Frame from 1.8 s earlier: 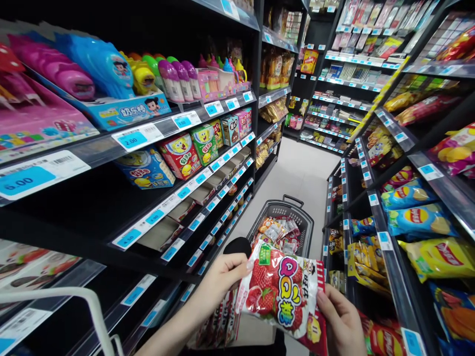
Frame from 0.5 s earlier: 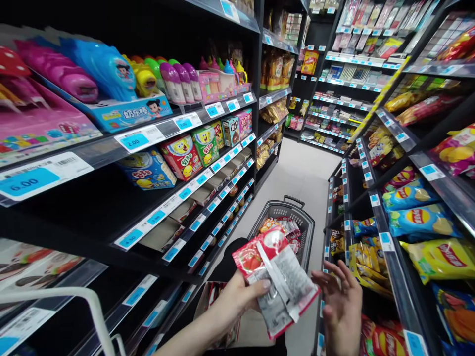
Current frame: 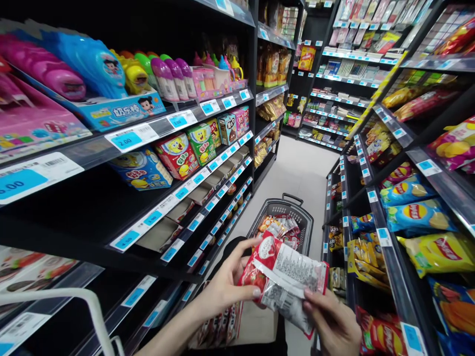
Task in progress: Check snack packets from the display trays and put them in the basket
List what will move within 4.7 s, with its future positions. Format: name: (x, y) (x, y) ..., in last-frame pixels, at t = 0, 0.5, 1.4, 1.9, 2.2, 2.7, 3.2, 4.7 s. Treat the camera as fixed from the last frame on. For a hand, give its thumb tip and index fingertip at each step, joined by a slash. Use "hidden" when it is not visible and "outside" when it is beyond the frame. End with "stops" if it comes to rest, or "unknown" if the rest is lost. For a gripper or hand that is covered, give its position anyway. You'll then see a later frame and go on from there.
red strawberry gummy packet: (285, 282) (285, 283) (286, 288) (282, 283) (312, 264) (287, 264) stops
red strawberry gummy packet: hidden hidden hidden hidden hidden (257, 305) (279, 305) (281, 301)
left hand: (261, 292)/(264, 243) (267, 276)/(265, 284) (264, 273)/(269, 268) unknown
right hand: (306, 303)/(306, 295) (308, 297)/(301, 301) (309, 301)/(307, 290) (311, 288)/(304, 279) (328, 277)/(327, 270) (303, 263)/(300, 266) (308, 299)/(295, 273) (315, 313)/(306, 309)

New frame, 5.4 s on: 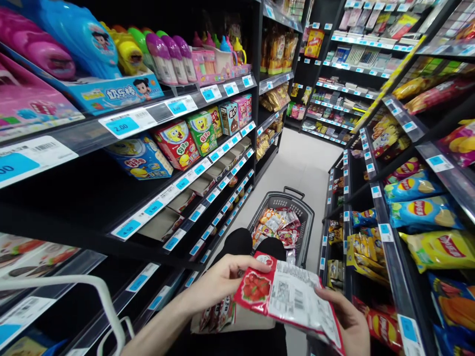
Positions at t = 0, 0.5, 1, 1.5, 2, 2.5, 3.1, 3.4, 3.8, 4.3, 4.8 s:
red strawberry gummy packet: (289, 298) (284, 295) (287, 285) (289, 278) (287, 277) (286, 283) (300, 273) (275, 251) (277, 286) (280, 276) (278, 274)
left hand: (258, 287)/(270, 273) (270, 268)/(263, 281) unknown
right hand: (323, 308)/(315, 295) (320, 297)/(311, 292) (321, 290)/(313, 288) (301, 283)/(304, 268) (297, 282)/(294, 274) (292, 278)/(289, 272) (301, 279)/(305, 274) (270, 298)/(272, 267) (301, 265)/(305, 238) (302, 281)/(297, 280) (301, 274)/(299, 279)

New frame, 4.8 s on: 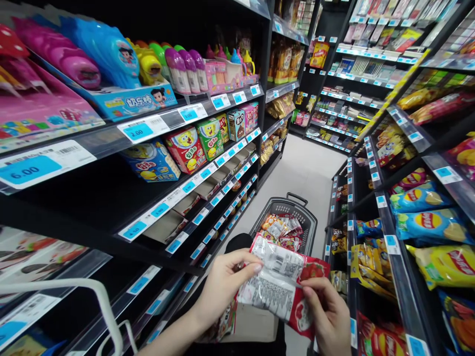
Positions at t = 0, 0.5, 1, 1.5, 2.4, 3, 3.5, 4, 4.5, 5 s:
red strawberry gummy packet: (283, 283) (290, 297) (281, 289) (261, 327) (288, 285) (287, 295) (306, 260) (291, 266) stops
red strawberry gummy packet: hidden hidden hidden hidden hidden hidden hidden (236, 292) (260, 287) (270, 292)
left hand: (262, 264)/(261, 267) (262, 287)/(270, 268) (260, 263)/(250, 283) unknown
right hand: (306, 284)/(303, 289) (328, 317)/(313, 294) (310, 289)/(299, 293) (290, 284)/(282, 293) (312, 280)/(321, 262) (315, 299)/(311, 304) (324, 264)/(330, 265) unknown

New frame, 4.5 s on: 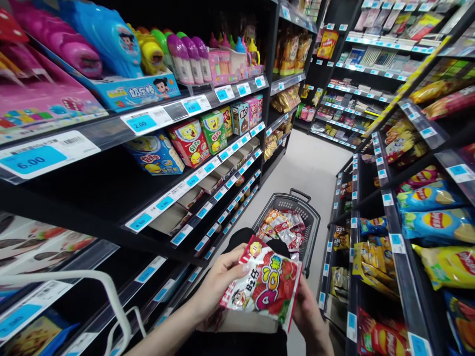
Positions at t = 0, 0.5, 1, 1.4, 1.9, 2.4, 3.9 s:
red strawberry gummy packet: (263, 282) (274, 287) (265, 262) (273, 263) (279, 286) (284, 286) (284, 278)
left hand: (253, 266)/(260, 266) (240, 249)/(269, 255) (263, 272)/(263, 239) (260, 266)/(257, 238) (260, 279)/(261, 271) (262, 267)/(259, 281) (264, 262)/(258, 277)

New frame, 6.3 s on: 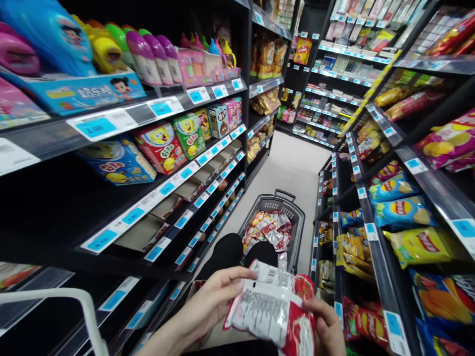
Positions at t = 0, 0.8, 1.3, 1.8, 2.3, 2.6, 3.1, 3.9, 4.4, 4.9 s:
red strawberry gummy packet: (271, 308) (266, 280) (267, 300) (267, 303) (268, 319) (272, 310) (275, 299) (274, 304) (286, 294) (299, 258)
left hand: (248, 286)/(255, 277) (246, 273)/(235, 293) (251, 287)/(250, 277) (244, 292)/(244, 296) (260, 302)/(257, 311) (264, 298)/(259, 303) (265, 297)/(255, 289) (257, 277)/(259, 267) (264, 288)/(248, 320) (216, 307)/(221, 313)
right hand: (321, 324)/(305, 306) (307, 298)/(293, 290) (297, 315)/(293, 298) (294, 311)/(289, 314) (290, 329)/(289, 328) (291, 317)/(289, 329) (289, 298)/(290, 311) (309, 325)/(299, 295) (304, 285)/(301, 283) (304, 258)/(305, 260)

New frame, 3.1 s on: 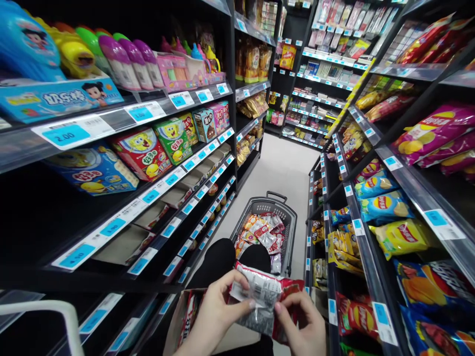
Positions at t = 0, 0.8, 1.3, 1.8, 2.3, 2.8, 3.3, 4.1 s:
red strawberry gummy packet: (263, 302) (262, 307) (275, 296) (291, 259) (274, 264) hidden hidden hidden
red strawberry gummy packet: hidden hidden hidden (206, 302) (227, 294) (235, 298) (238, 299) (247, 306)
left hand: (253, 301)/(244, 294) (244, 281)/(247, 271) (253, 292)/(238, 326) (205, 318)/(211, 323) (207, 301)/(219, 306) (204, 300)/(220, 299) (231, 315)/(233, 272) (233, 298)/(231, 306)
right hand: (277, 300)/(280, 312) (296, 323)/(287, 295) (293, 285)/(291, 283) (295, 259)/(297, 261) (281, 265)/(279, 269) (274, 317)/(266, 274) (269, 307)/(277, 275) (285, 305)/(280, 309)

